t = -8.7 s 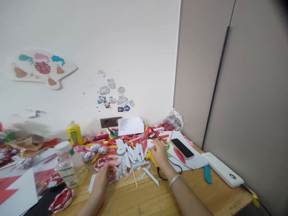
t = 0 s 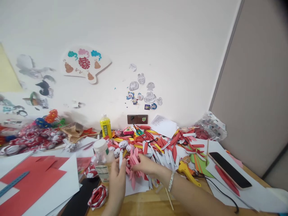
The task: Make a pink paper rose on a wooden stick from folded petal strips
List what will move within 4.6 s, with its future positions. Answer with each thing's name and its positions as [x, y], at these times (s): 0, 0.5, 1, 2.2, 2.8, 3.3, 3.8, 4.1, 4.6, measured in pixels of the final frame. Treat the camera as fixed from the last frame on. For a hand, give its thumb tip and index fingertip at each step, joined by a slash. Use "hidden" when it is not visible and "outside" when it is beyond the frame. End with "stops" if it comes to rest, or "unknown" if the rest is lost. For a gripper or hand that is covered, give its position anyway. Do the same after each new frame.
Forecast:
bunch of folded pink and white petal strips: hidden [149, 175] [144, 178] [142, 172] [136, 177] [140, 179] [142, 179] [144, 180] [143, 176]
folded white petal strip: hidden hidden hidden hidden hidden [146, 164] [144, 179] [146, 183] hidden
right hand: [131, 169]/[129, 161] [153, 161]/[146, 162] [155, 168]/[155, 168] [143, 159]/[144, 162] [138, 178]/[139, 183] [147, 157]/[148, 156] [141, 170]/[139, 164] [143, 164]/[140, 165] [145, 164]/[140, 160]

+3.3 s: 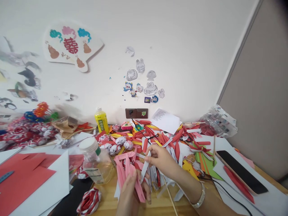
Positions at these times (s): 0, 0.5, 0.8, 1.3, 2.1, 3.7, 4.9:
bunch of folded pink and white petal strips: [137, 185] [141, 182] [143, 184] [141, 180] [141, 174] [127, 168] [130, 169]
folded white petal strip: [145, 166] [142, 182] [145, 188] hidden hidden hidden hidden
left hand: [138, 169]/[142, 179] [137, 170]/[144, 175] [140, 170]/[148, 179] [142, 169]/[146, 189] [144, 172]/[147, 178] [128, 167]/[130, 163] [132, 166]/[133, 163]
right hand: [146, 158]/[147, 156] [139, 172]/[136, 165] [142, 165]/[138, 166] [144, 165]/[138, 160] [142, 170]/[135, 167] [132, 167]/[131, 166] [136, 175]/[129, 158]

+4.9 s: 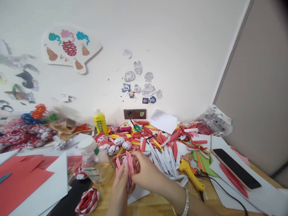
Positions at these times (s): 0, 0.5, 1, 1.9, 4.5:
left hand: [130, 165]/[132, 162] [138, 166]/[138, 167] [137, 165]/[138, 163] [138, 167]/[138, 173] [137, 164]/[136, 174]
right hand: [135, 174]/[127, 157] [139, 162]/[136, 164] [136, 165]/[136, 168] [136, 166]/[133, 166] [156, 155]/[157, 154]

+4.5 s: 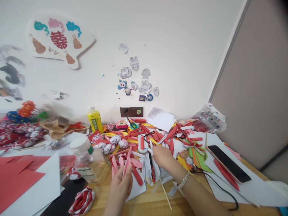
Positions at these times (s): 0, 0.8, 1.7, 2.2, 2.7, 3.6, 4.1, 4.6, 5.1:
bunch of folded pink and white petal strips: [126, 168] [116, 169] [116, 173] [121, 169] [124, 171] [131, 177] [128, 178] [135, 173] [134, 170]
folded white petal strip: hidden [130, 169] [129, 157] [122, 166] hidden hidden hidden hidden hidden
left hand: [133, 163]/[131, 173] [129, 165]/[126, 169] [115, 160]/[125, 162] [120, 163]/[125, 158] [126, 163]/[129, 168] [132, 165]/[136, 175] [130, 162]/[134, 158] [137, 167]/[138, 180] [142, 171]/[142, 168]
right hand: [153, 153]/[153, 152] [134, 166]/[131, 169] [136, 159]/[135, 165] [126, 172]/[125, 176] [129, 168]/[130, 173] [130, 166]/[127, 161] [126, 201]/[122, 160] [133, 164]/[131, 164] [138, 163]/[136, 165]

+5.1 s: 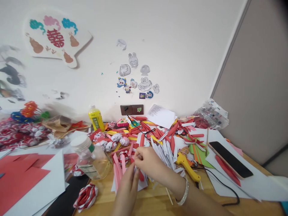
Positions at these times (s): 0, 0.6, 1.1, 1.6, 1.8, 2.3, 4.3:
bunch of folded pink and white petal strips: [135, 167] [124, 162] [109, 163] [115, 162] [118, 162] [122, 164] [121, 164]
left hand: [143, 168]/[143, 165] [128, 161]/[130, 169] [112, 157]/[115, 168] [122, 157]/[119, 169] [127, 158]/[123, 166] [131, 159]/[128, 166] [124, 159]/[123, 172]
right hand: [139, 161]/[137, 162] [141, 151]/[138, 150] [124, 177]/[123, 175] [127, 170]/[121, 169] [125, 171]/[123, 170] [155, 145]/[154, 144] [130, 165]/[126, 161]

